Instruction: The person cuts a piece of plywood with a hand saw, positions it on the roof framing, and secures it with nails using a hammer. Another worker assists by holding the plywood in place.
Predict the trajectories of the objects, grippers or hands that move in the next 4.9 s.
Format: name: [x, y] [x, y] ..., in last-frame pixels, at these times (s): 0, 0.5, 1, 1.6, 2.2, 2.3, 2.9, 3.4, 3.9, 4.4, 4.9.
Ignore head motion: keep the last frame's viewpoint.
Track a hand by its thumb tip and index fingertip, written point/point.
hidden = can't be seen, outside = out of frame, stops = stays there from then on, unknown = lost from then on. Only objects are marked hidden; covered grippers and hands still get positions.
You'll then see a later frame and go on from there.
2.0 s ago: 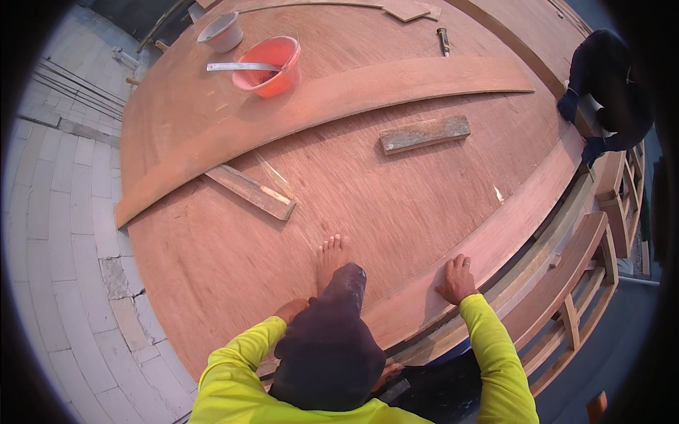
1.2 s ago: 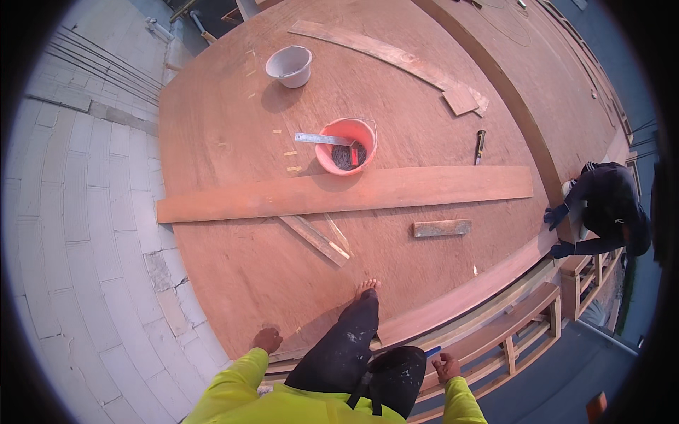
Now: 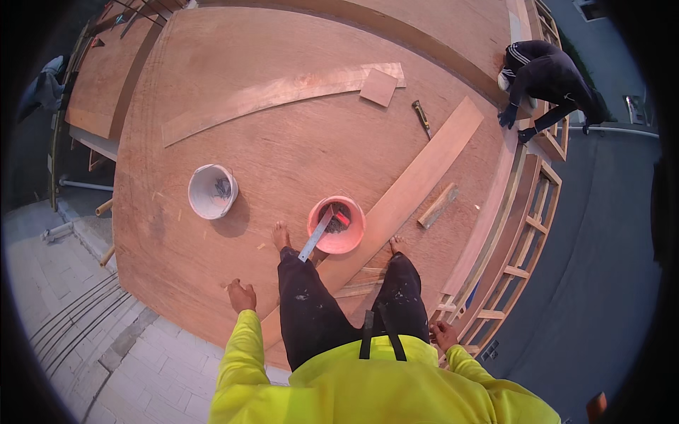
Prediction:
white plastic bucket: [213, 192] [209, 192] [212, 236] [218, 319] [274, 207] [310, 197] [463, 200] [487, 191] [479, 167] stops
claw hammer: [422, 120] [422, 120] [422, 120] [396, 138] [491, 324] [492, 339] [483, 350] [540, 310] [556, 243] [563, 251] [576, 240]
left hand: [248, 286]/[237, 281] [227, 210]/[213, 205] [216, 263]/[213, 265] [226, 343]/[218, 343] [268, 257]/[265, 250] [304, 246]/[301, 238] [454, 230]/[453, 226] [484, 219]/[482, 215] [480, 190]/[481, 184] [491, 210]/[489, 198] [512, 259]/[505, 260]
right hand: [431, 327]/[431, 324] [405, 246]/[412, 244] [416, 145]/[424, 135] [384, 135]/[391, 129] [484, 319]/[482, 314] [484, 335]/[483, 331] [472, 349]/[473, 345] [528, 312]/[523, 316] [549, 251]/[550, 251] [560, 266]/[560, 262] [576, 254]/[575, 249]

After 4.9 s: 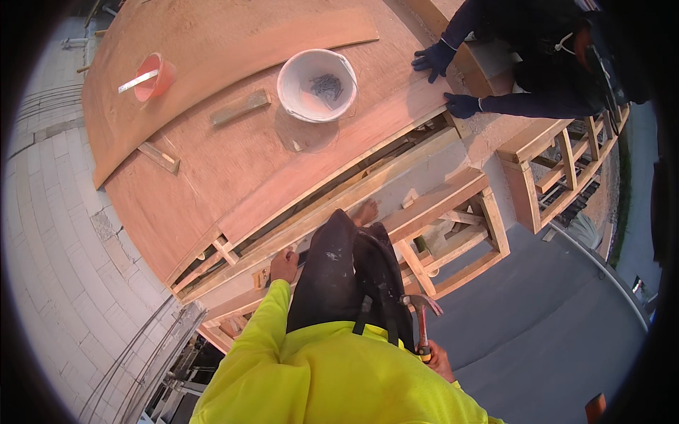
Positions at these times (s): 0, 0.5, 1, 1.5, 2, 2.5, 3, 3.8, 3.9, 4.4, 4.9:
claw hammer: [422, 334] [410, 213] [359, 142] [340, 137] [332, 130] [270, 195] [265, 191] [205, 217] [203, 219] [208, 220] [242, 187]
left hand: [296, 251]/[291, 245] [302, 213]/[289, 205] [318, 162]/[300, 152] [318, 156]/[299, 148] [318, 152]/[303, 146] [319, 149]/[315, 147] [353, 185]/[355, 180] [251, 208]/[236, 209] stops
right hand: [410, 359]/[417, 349] [417, 230]/[422, 221] [373, 148]/[366, 138] [356, 139]/[344, 133] [348, 133]/[334, 128] [279, 191]/[269, 191] [273, 191]/[267, 188] [212, 221]/[206, 223] [208, 223]/[203, 225] [204, 222]/[207, 223] [246, 198]/[239, 189]

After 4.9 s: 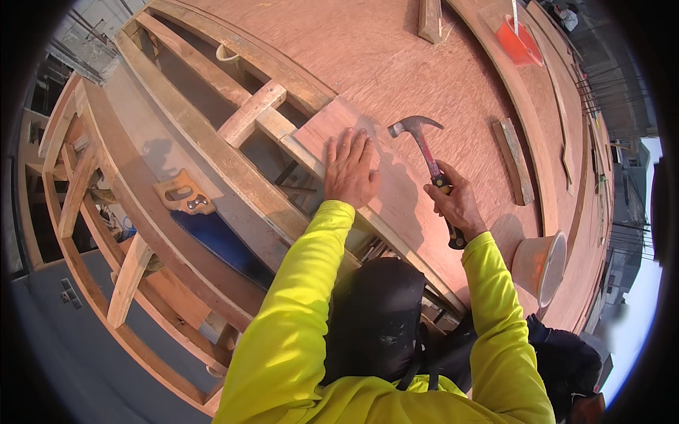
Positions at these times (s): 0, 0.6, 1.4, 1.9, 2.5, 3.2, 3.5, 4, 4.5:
claw hammer: [433, 170] [448, 231] [463, 242] [463, 242] [463, 242] [463, 242] [463, 242] [463, 242] [449, 226]
steel nail: hidden hidden hidden hidden hidden hidden hidden [507, 294] [486, 297]
left hand: [373, 171]/[369, 140] [337, 147]/[335, 121] [472, 313]/[490, 306] [466, 312]/[487, 304] [479, 315]/[497, 306] [486, 305]/[494, 294] [491, 305]/[500, 293] [505, 294]/[504, 291] [487, 303]/[487, 300]
right hand: [428, 185]/[430, 164] [421, 276]/[428, 263] [526, 344]/[526, 340] [511, 337]/[508, 340] [536, 327]/[539, 325] [523, 250]/[519, 249] [551, 253]/[550, 252] [517, 291]/[514, 288] [439, 257]/[446, 244]

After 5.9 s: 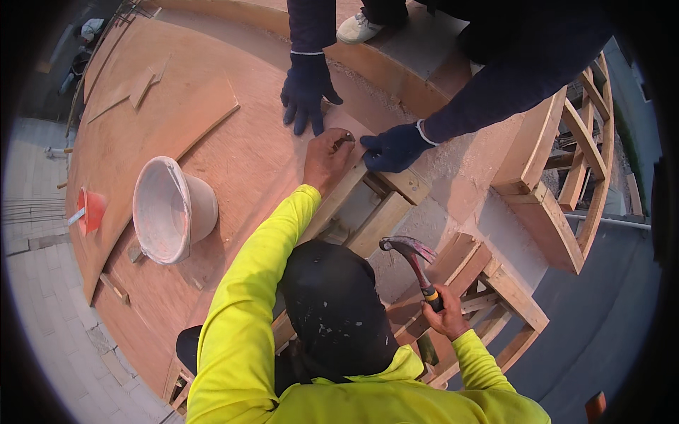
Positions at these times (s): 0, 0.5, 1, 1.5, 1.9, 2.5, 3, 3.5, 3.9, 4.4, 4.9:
claw hammer: [424, 283] [425, 243] [409, 175] [402, 168] [414, 163] [403, 173] [450, 141] [407, 174] [408, 175] [407, 170] [398, 175]
steel nail: [346, 139] [353, 139] [359, 140] [362, 139] [359, 142] [361, 143] [362, 145] hidden hidden hidden hidden
left hand: [348, 146]/[347, 140] [355, 142]/[355, 137] [360, 142]/[361, 136] [363, 142]/[363, 137] [361, 141]/[361, 137] [342, 135]/[342, 129] [337, 136]/[336, 130] [340, 133]/[339, 126] [274, 158]/[273, 152] [206, 189]/[207, 180] [180, 187]/[181, 184]
right hand: [423, 302]/[431, 286] [417, 266]/[428, 249] [408, 207]/[416, 168] [417, 209]/[411, 168] [421, 195]/[423, 153] [417, 193]/[412, 155] [421, 188]/[444, 145] [424, 190]/[421, 156] [418, 203]/[416, 172] [419, 202]/[417, 171] [409, 204]/[408, 174]

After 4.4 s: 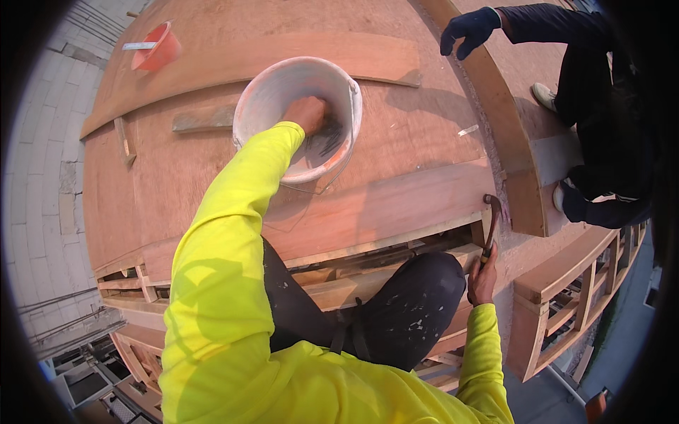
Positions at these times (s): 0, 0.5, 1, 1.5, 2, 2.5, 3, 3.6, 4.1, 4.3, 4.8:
claw hammer: [490, 235] [484, 235] [478, 234] [490, 236] [508, 197] [507, 200] [522, 197] [507, 203] [521, 189] [499, 205] [510, 203]
left hand: [321, 120]/[326, 114] [306, 101]/[306, 98] [473, 153]/[474, 150] [474, 157]/[474, 152] [476, 160]/[477, 156] [479, 162]/[480, 160] [461, 147]/[467, 140] [462, 146]/[466, 138] [456, 147]/[460, 132] [460, 151]/[464, 134] [457, 144]/[459, 127]
right hand: [478, 262]/[493, 240] [474, 259]/[491, 239] [466, 257]/[486, 237] [478, 258]/[496, 238] [497, 224]/[518, 199] [502, 226]/[521, 200] [507, 227]/[529, 201] [504, 225]/[521, 199] [513, 214]/[538, 193] [496, 228]/[509, 215] [501, 225]/[509, 220]

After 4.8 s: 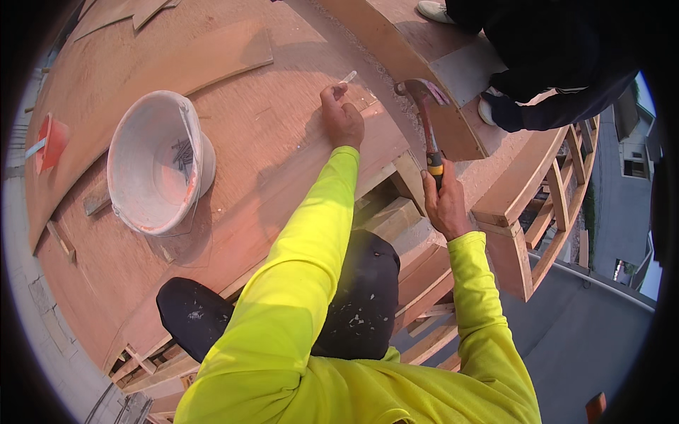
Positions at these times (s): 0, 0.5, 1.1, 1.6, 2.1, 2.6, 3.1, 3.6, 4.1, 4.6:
claw hammer: [431, 143] [397, 203] [408, 203] [404, 201] [400, 197] [395, 199] [388, 218] [380, 219] [385, 218] [454, 213]
steel nail: hidden hidden hidden [139, 150] [307, 193] [330, 175] [335, 181] [337, 183] [334, 182] hidden
left hand: [347, 101]/[343, 82] [158, 146]/[157, 137] [202, 139]/[203, 133] [138, 149]/[138, 145] [300, 195]/[299, 189] [332, 181]/[331, 176] [337, 186]/[336, 183] [339, 187]/[339, 183] [339, 188]/[335, 175] [327, 225]/[311, 177]
right hand: [427, 171]/[436, 162] [391, 232]/[394, 228] [396, 227]/[403, 226] [390, 225]/[397, 224] [386, 221]/[395, 220] [385, 223]/[395, 222] [382, 251]/[395, 230] [389, 252]/[395, 221] [389, 253]/[399, 220] [394, 249]/[414, 218]

